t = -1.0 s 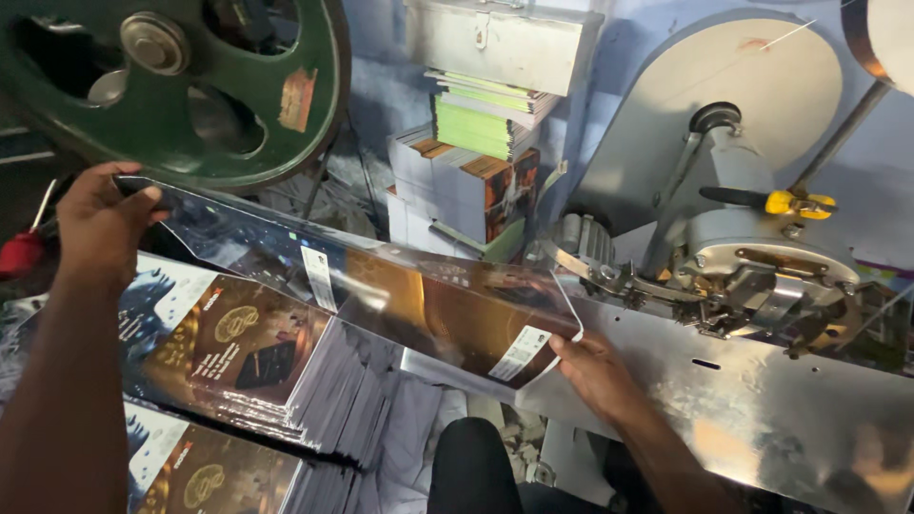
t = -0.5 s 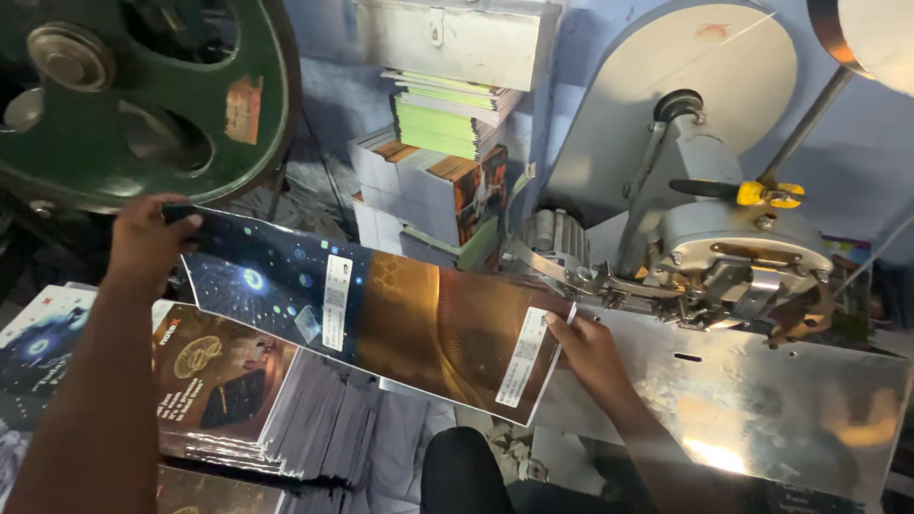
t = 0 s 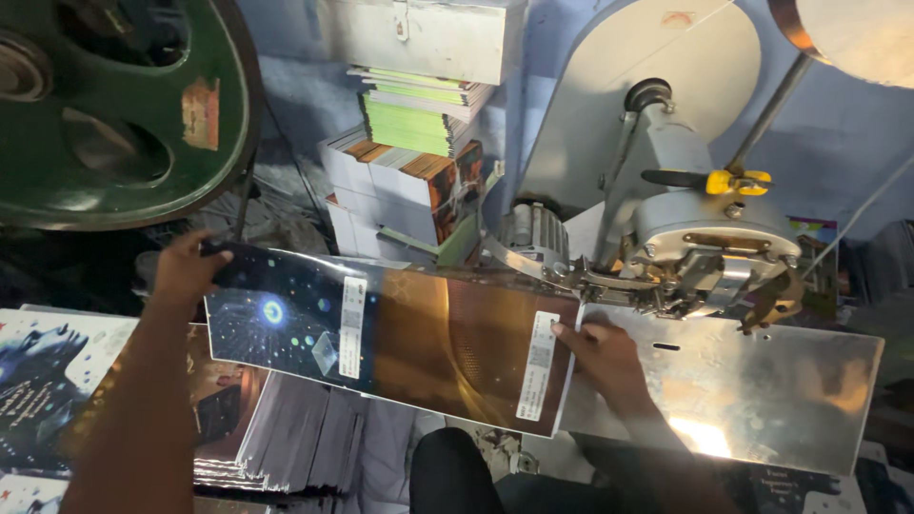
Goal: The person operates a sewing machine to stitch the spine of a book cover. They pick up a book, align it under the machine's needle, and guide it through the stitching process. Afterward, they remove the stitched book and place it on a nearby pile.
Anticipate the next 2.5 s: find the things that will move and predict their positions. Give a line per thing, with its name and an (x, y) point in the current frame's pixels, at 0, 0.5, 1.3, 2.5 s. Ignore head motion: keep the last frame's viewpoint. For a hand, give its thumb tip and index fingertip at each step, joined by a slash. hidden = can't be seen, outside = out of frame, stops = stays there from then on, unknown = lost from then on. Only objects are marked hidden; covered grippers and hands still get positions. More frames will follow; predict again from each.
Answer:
book with glossy blue and brown cover: (388, 338) (431, 351) (482, 357) (503, 362)
left hand: (231, 256)/(216, 233) (285, 274)/(286, 255) (330, 288)/(331, 266) (347, 289)/(349, 268)
right hand: (559, 330)/(563, 345) (606, 336)/(617, 353) (662, 345)/(679, 368) (682, 363)/(705, 314)

